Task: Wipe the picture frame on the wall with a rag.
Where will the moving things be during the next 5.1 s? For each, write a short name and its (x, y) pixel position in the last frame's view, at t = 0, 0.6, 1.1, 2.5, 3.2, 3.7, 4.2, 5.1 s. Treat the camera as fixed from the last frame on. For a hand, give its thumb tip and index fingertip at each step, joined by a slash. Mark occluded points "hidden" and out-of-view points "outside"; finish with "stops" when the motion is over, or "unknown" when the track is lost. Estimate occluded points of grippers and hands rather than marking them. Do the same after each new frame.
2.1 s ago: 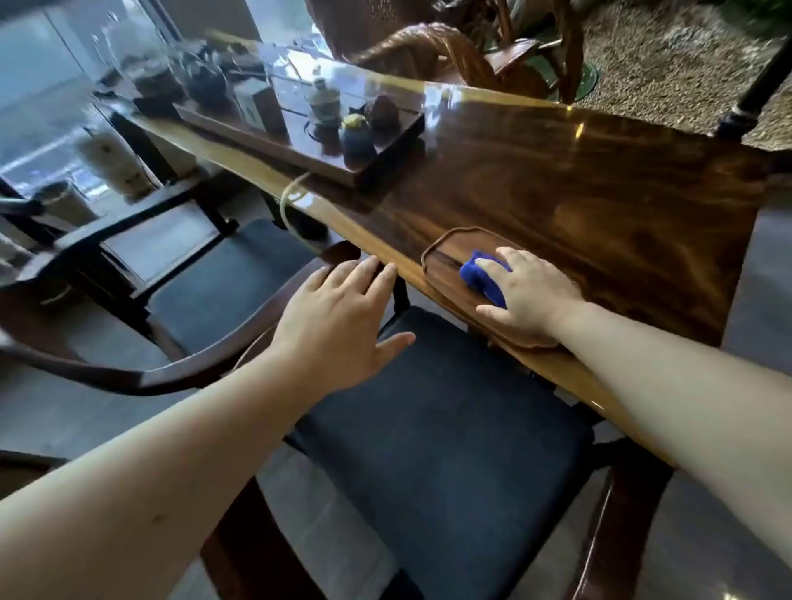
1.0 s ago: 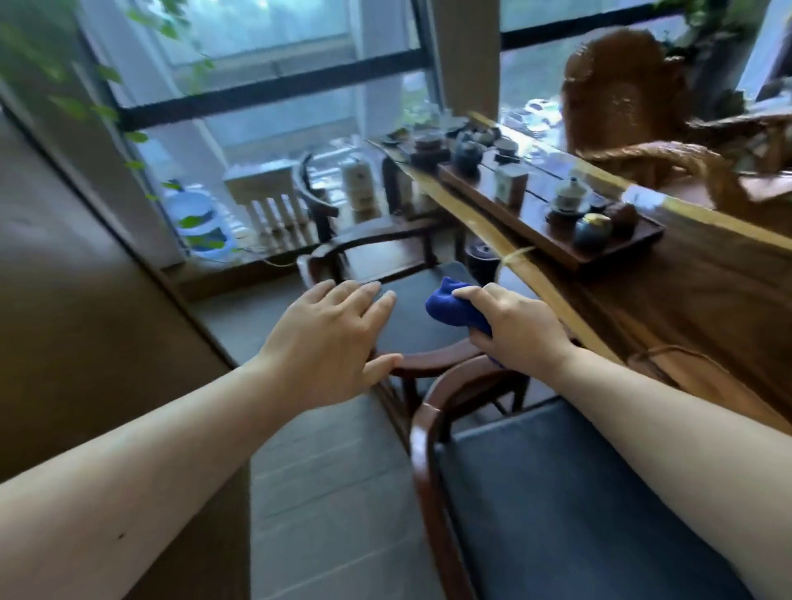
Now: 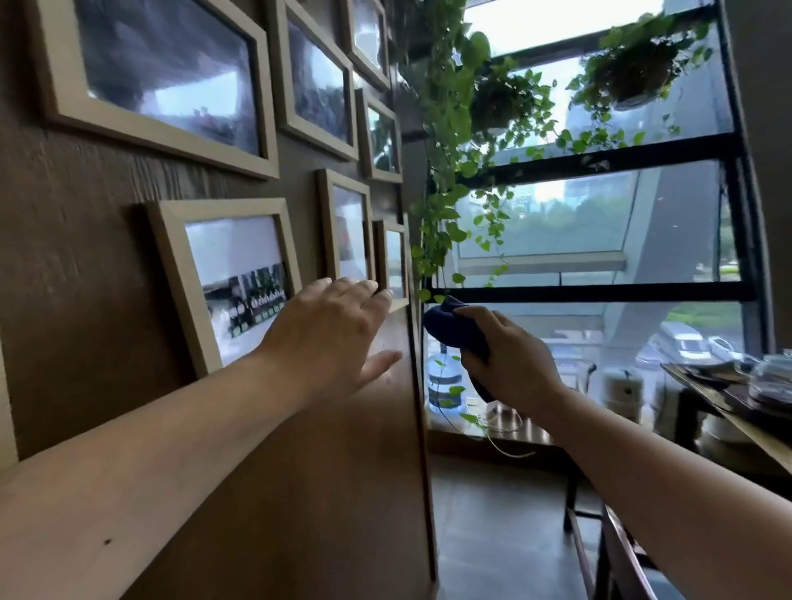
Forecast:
blue rag: (458, 334) (384, 155) (314, 83) (347, 122) (346, 129) (370, 150) (364, 208) (356, 229)
left hand: (401, 355)/(379, 294) (357, 151)/(330, 107) (325, 117)/(299, 20) (318, 124)/(295, 37) (316, 125)/(292, 36) (347, 150)/(339, 84) (355, 214)/(346, 160) (345, 220)/(340, 164)
right hand: (464, 350)/(459, 309) (385, 166)/(386, 133) (316, 72)/(320, 30) (347, 121)/(344, 94) (349, 136)/(338, 112) (367, 150)/(363, 126) (361, 211)/(357, 188) (354, 237)/(347, 212)

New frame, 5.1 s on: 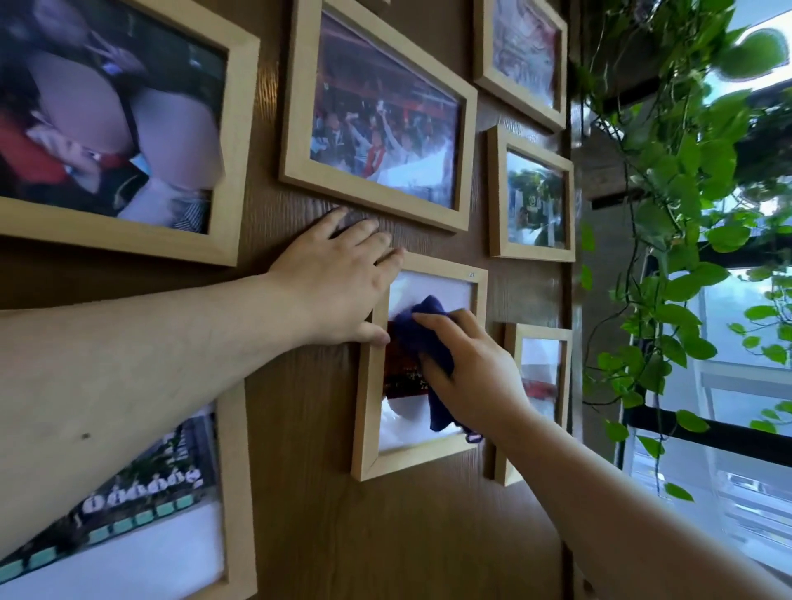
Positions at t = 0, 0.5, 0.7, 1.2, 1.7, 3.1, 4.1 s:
blue rag: (427, 344) (415, 395) (462, 390) (417, 434) (498, 422) (557, 383) (543, 434)
left hand: (397, 331)/(407, 236) (397, 331)/(405, 236) (395, 332)/(405, 236) (393, 333)/(402, 236) (424, 322)/(449, 268) (525, 391)/(531, 317) (520, 390)/(530, 317)
right hand: (422, 358)/(416, 314) (412, 407)/(402, 366) (460, 408)/(456, 371) (424, 461)/(402, 425) (509, 453)/(487, 405) (556, 376)/(563, 358) (536, 435)/(538, 409)

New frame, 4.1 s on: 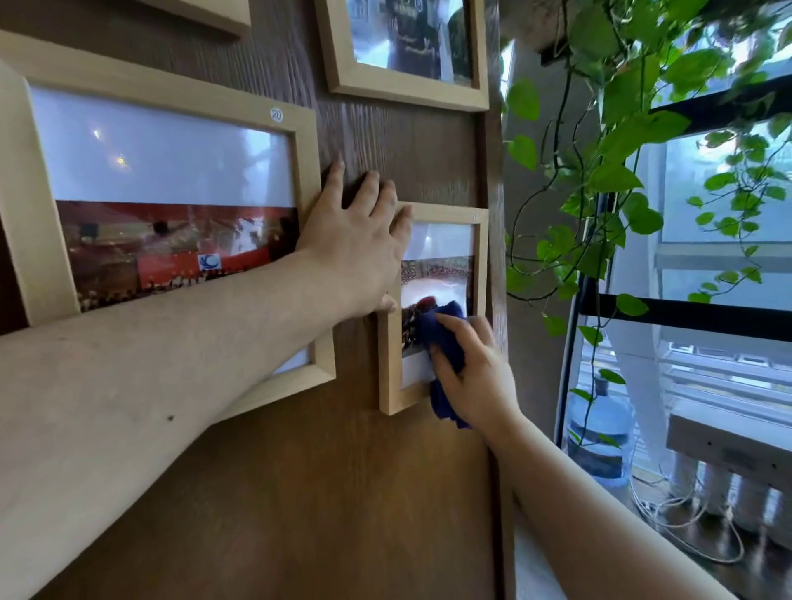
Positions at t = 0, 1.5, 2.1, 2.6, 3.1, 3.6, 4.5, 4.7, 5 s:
blue rag: (443, 346) outside (418, 2) (389, 9) (408, 34) (454, 55) (483, 85) (551, 109) outside
left hand: (402, 296)/(410, 192) (391, 21)/outside (371, 69)/outside (372, 69)/outside (369, 70)/outside (367, 69)/outside (427, 101)/outside (461, 164)/(438, 37) (606, 339)/(592, 187)
right hand: (434, 349)/(437, 316) outside outside (389, 16)/outside (405, 42)/outside (453, 69)/(452, 29) (486, 97)/(472, 40) (556, 112)/(540, 23) outside/(755, 185)

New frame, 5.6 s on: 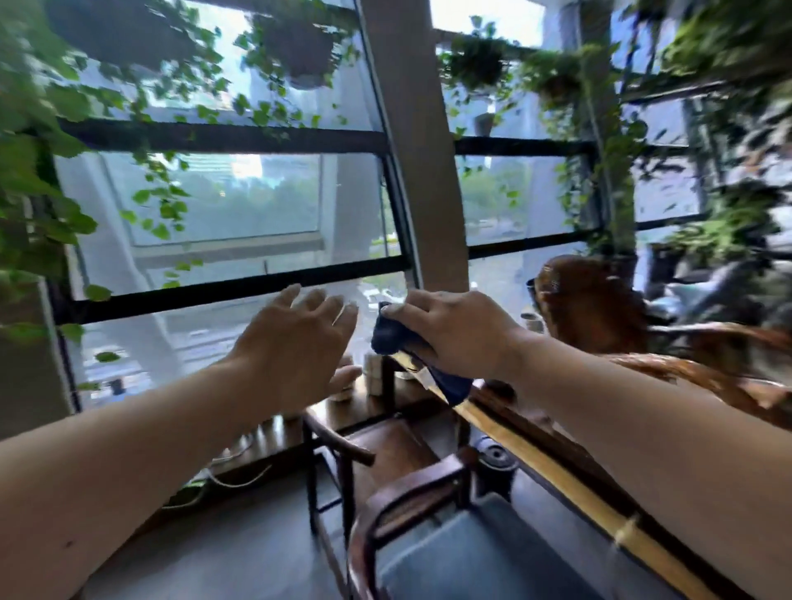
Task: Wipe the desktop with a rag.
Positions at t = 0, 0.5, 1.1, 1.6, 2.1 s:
blue rag: (406, 343) outside outside outside outside
left hand: (356, 370)/(340, 307) (782, 563)/(728, 463) outside outside outside
right hand: (402, 342)/(386, 311) outside outside outside outside

